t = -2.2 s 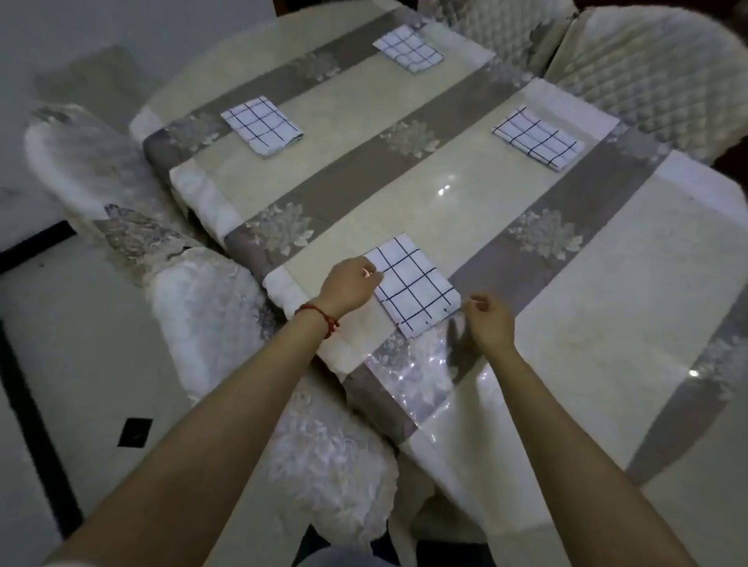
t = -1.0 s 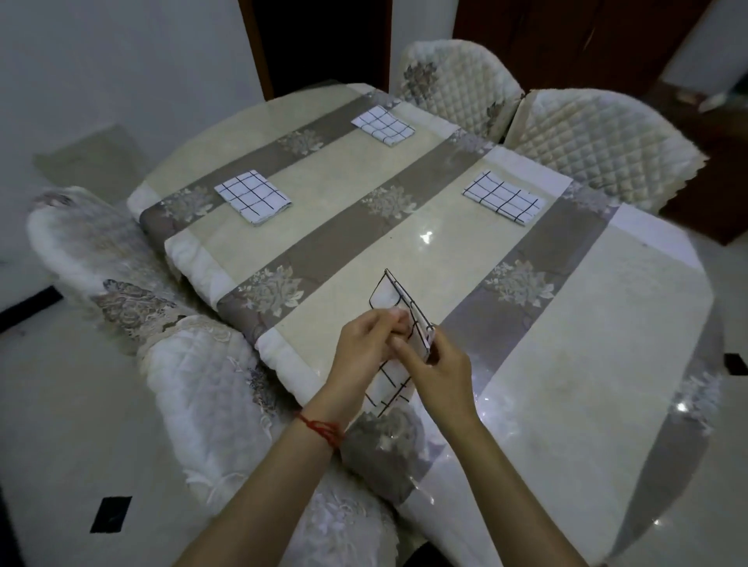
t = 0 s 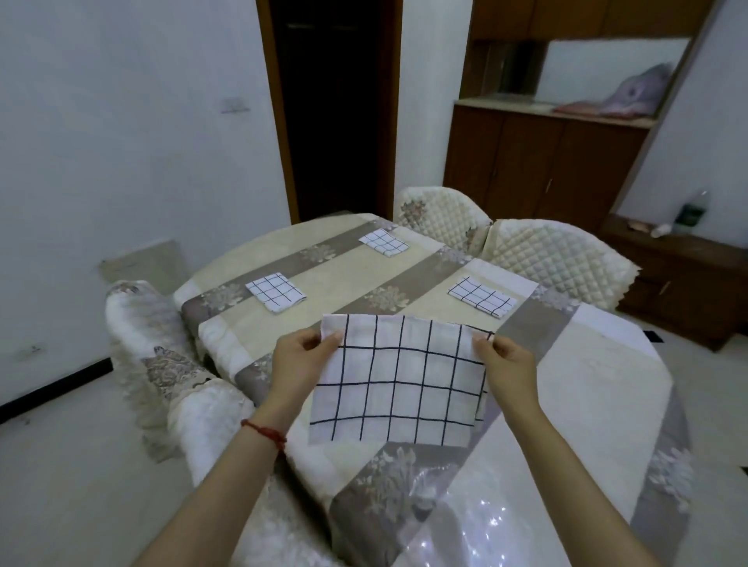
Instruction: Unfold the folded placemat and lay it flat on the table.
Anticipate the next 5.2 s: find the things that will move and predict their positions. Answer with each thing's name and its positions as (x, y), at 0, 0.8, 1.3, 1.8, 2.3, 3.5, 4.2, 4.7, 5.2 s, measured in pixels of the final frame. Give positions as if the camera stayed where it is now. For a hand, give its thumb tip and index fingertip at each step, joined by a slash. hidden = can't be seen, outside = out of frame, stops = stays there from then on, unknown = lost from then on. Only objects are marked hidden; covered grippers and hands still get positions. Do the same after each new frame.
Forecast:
white grid-patterned placemat: (397, 381) (409, 356) (407, 370) (452, 337) (404, 355) (377, 373) (393, 357) (405, 320) (426, 260)
left hand: (339, 332)/(338, 351) (401, 301)/(411, 318) (381, 309)/(383, 317) (362, 334)/(360, 340) (386, 288)/(365, 299) (380, 296)/(374, 305) (396, 293)/(404, 301) (357, 259)/(359, 264) (349, 213)/(353, 212)
right hand: (474, 336)/(479, 358) (396, 324)/(403, 312) (453, 309)/(445, 314) (474, 272)/(469, 276) (450, 289)/(450, 277) (418, 285)/(420, 281) (409, 307)/(402, 310) (462, 268)/(456, 273) (519, 252)/(519, 248)

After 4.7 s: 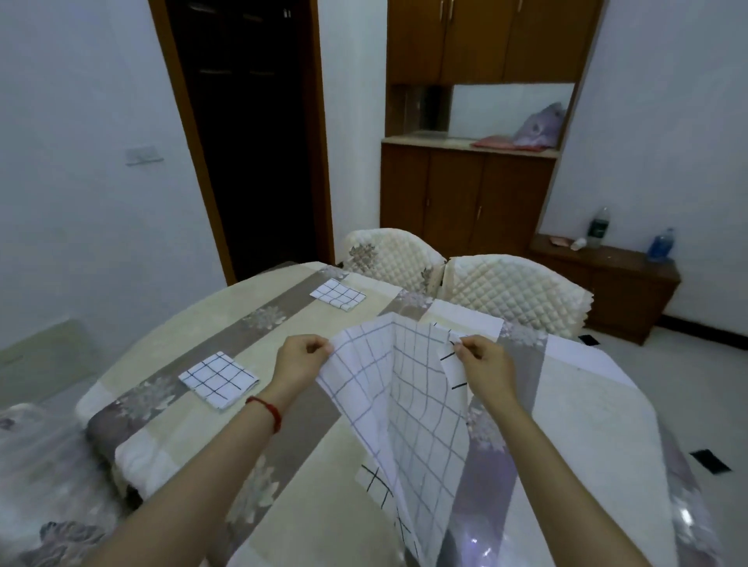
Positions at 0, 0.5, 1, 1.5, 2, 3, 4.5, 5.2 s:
white grid-patterned placemat: (400, 415) (417, 338) (400, 403) (400, 445) (399, 454) (393, 475) stops
left hand: (329, 345)/(333, 352) (310, 286)/(314, 285) (282, 384)/(290, 381) (273, 458)/(281, 457) (284, 448)/(277, 443) (307, 479)/(305, 444) (381, 467)/(380, 433) (382, 457)/(369, 426)
right hand: (456, 342)/(449, 349) (520, 321)/(518, 315) (513, 461)/(495, 452) (493, 550)/(484, 543) (489, 545)/(512, 535) outside/(477, 548) (400, 470)/(410, 443) (439, 495)/(458, 469)

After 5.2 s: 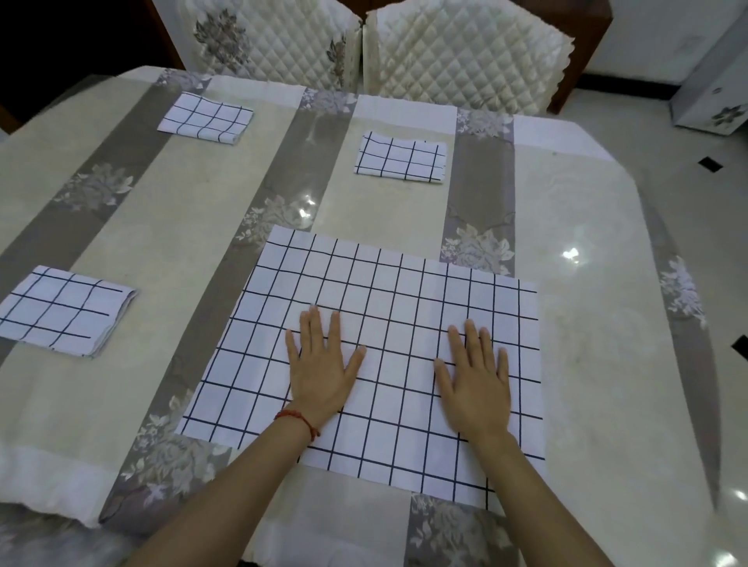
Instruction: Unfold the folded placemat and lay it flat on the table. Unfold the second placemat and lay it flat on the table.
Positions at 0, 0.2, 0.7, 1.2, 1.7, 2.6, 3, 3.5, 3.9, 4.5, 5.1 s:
white grid-patterned placemat: (64, 310) (64, 310) (64, 310) (64, 310) (64, 310) (66, 314) (44, 319) outside outside outside outside
left hand: (360, 342)/(330, 307) (418, 343)/(418, 304) (357, 339)/(341, 301) (295, 375)/(273, 336) (184, 365)/(178, 345) (3, 314)/(8, 306) outside outside outside outside outside
right hand: (440, 359)/(456, 324) (440, 358)/(457, 322) (442, 358)/(457, 323) (441, 361)/(457, 325) (311, 362)/(321, 328) (110, 300)/(126, 278) (93, 322)/(97, 326) outside outside outside outside

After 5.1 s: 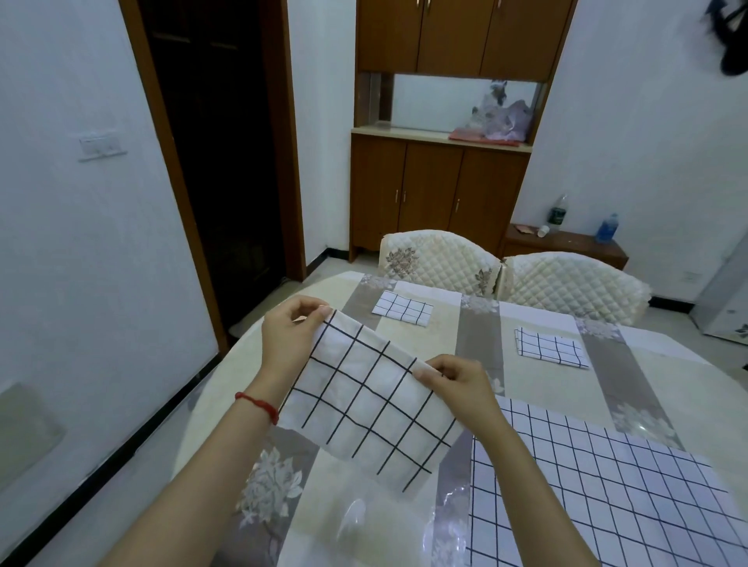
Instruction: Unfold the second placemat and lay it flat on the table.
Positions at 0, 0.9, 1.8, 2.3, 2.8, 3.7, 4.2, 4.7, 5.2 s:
white grid-patterned placemat: (367, 397) (407, 406) (423, 430) (401, 436) (386, 388) (440, 434) (401, 421) (394, 421) (401, 427)
left hand: (326, 303)/(330, 304) (400, 359)/(403, 350) (401, 361)/(398, 356) (396, 365)/(402, 379) (296, 322)/(299, 332) (427, 339)/(424, 350) (396, 317)/(404, 338) (403, 322)/(403, 337) (430, 328)/(419, 340)
right hand: (413, 367)/(419, 381) (389, 357)/(405, 367) (406, 360)/(424, 375) (409, 366)/(409, 376) (475, 347)/(475, 347) (422, 334)/(423, 336) (430, 329)/(428, 327) (428, 329)/(425, 323) (424, 314)/(422, 315)

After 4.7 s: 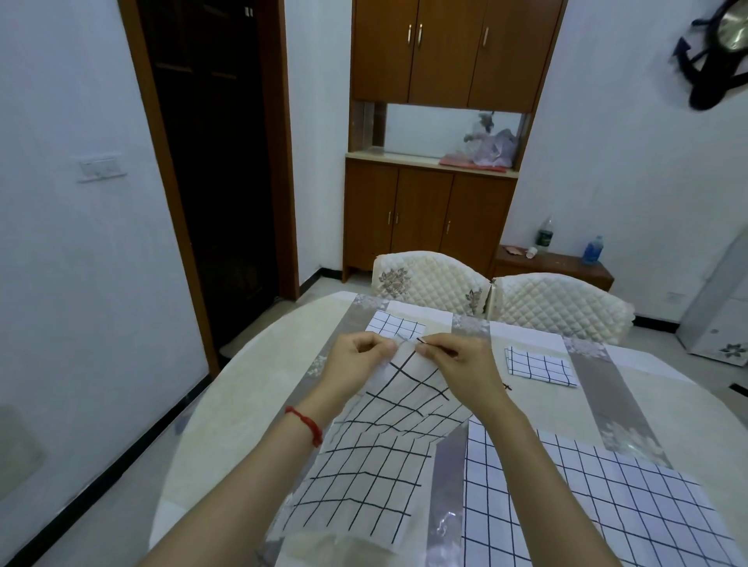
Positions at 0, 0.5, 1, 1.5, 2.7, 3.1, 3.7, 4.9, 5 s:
white grid-patterned placemat: (386, 436) (392, 442) (357, 393) (384, 412) (329, 470) (336, 457) (344, 459) stops
left hand: (394, 339)/(394, 354) (420, 345)/(410, 357) (366, 275)/(367, 289) (279, 284)/(271, 304) (277, 378)/(266, 385) (284, 369)/(273, 375) (288, 373)/(281, 364) (344, 421)/(339, 395) (344, 420)/(334, 394)
right hand: (418, 346)/(415, 341) (414, 331)/(412, 333) (433, 400)/(442, 402) (445, 347)/(461, 368) (403, 406)/(410, 413) (407, 396)/(415, 404) (409, 390)/(419, 386) (392, 451)/(409, 431) (392, 450)/(409, 429)

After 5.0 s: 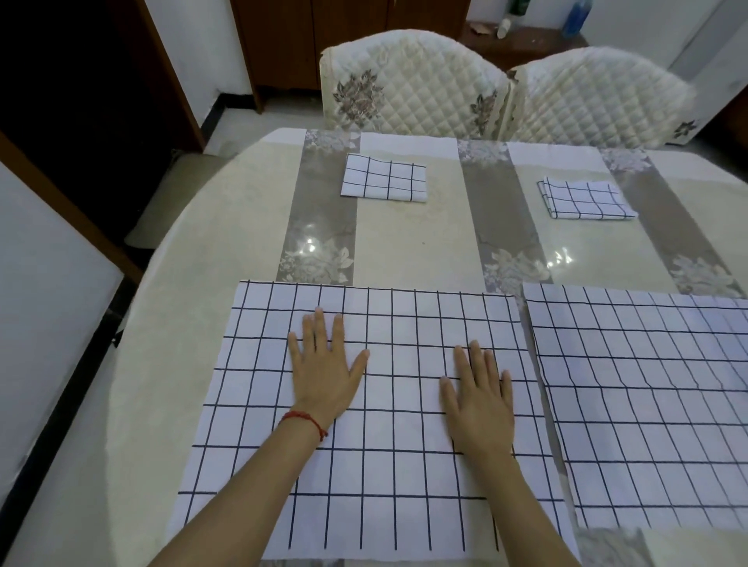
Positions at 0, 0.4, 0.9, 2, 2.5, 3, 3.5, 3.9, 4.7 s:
left hand: (363, 348)/(334, 312) (372, 355)/(356, 318) (362, 426)/(338, 381) (432, 516)/(411, 458) outside outside outside outside outside
right hand: (446, 376)/(462, 341) (447, 376)/(462, 341) (448, 377)/(461, 343) (517, 490)/(510, 444) outside/(320, 530) outside outside outside (63, 332)/(90, 335)

